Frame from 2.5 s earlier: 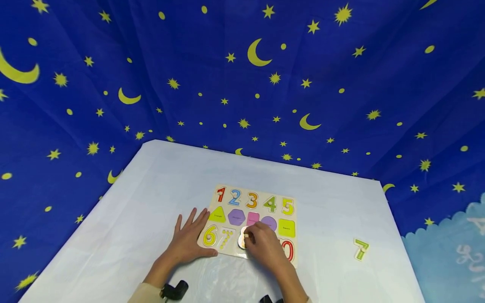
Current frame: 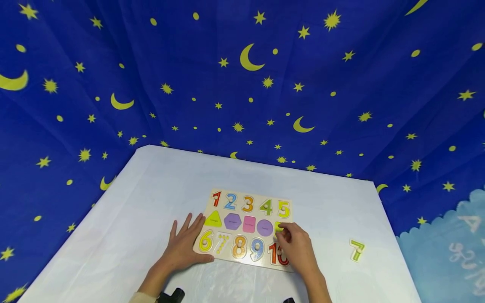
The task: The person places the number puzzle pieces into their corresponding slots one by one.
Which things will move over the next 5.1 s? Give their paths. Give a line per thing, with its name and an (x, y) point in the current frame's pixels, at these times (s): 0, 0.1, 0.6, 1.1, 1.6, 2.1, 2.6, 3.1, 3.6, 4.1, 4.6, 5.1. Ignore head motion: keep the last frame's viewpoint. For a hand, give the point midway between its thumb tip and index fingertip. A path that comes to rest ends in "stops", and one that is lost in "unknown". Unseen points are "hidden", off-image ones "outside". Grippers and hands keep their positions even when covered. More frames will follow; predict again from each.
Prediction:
green number 7 puzzle piece: (357, 250) (357, 250) (357, 250) (357, 250) (357, 250) (356, 250) (355, 249) (356, 249) (352, 249) (345, 249) (339, 247) (334, 247)
right hand: (275, 231) (280, 231) (307, 233) (323, 238) (335, 242) (352, 246) (362, 251) (361, 252) (358, 251) (351, 250) (344, 248) (338, 247)

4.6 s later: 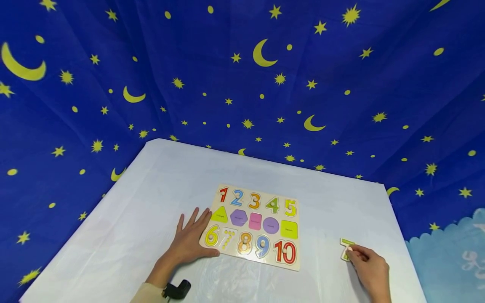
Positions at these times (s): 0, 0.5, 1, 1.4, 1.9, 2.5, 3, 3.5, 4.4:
green number 7 puzzle piece: (346, 249) (341, 248) (337, 248) (334, 247) (330, 247) (326, 246) (324, 246) (321, 246) (310, 244)
right hand: (351, 250) (344, 248) (341, 248) (337, 246) (334, 247) (329, 246) (327, 245) (323, 245) (311, 243)

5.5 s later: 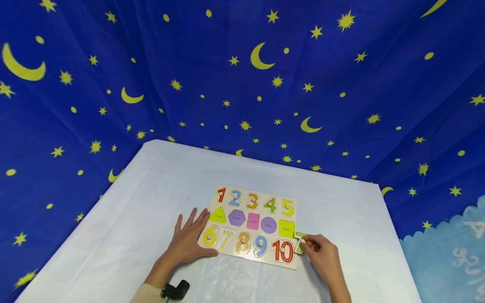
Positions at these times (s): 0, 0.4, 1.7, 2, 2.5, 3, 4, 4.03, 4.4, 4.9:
green number 7 puzzle piece: (300, 242) (296, 241) (285, 240) (284, 240) (278, 238) (275, 237) (265, 236) (265, 236) (260, 236) (252, 237)
right hand: (301, 242) (298, 241) (285, 240) (284, 239) (279, 239) (275, 238) (264, 236) (264, 236) (260, 236) (252, 237)

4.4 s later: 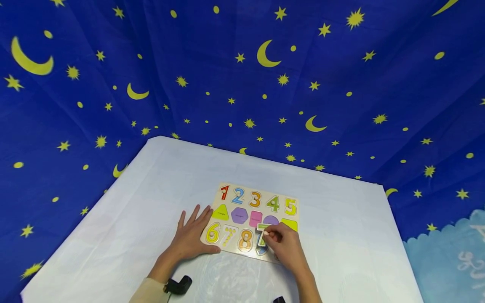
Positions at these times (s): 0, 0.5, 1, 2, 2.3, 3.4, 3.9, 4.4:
green number 7 puzzle piece: (263, 235) (255, 235) (247, 234) (235, 237) (233, 238) (227, 236) stops
right hand: (263, 235) (255, 235) (248, 234) (236, 238) (233, 239) (226, 236) stops

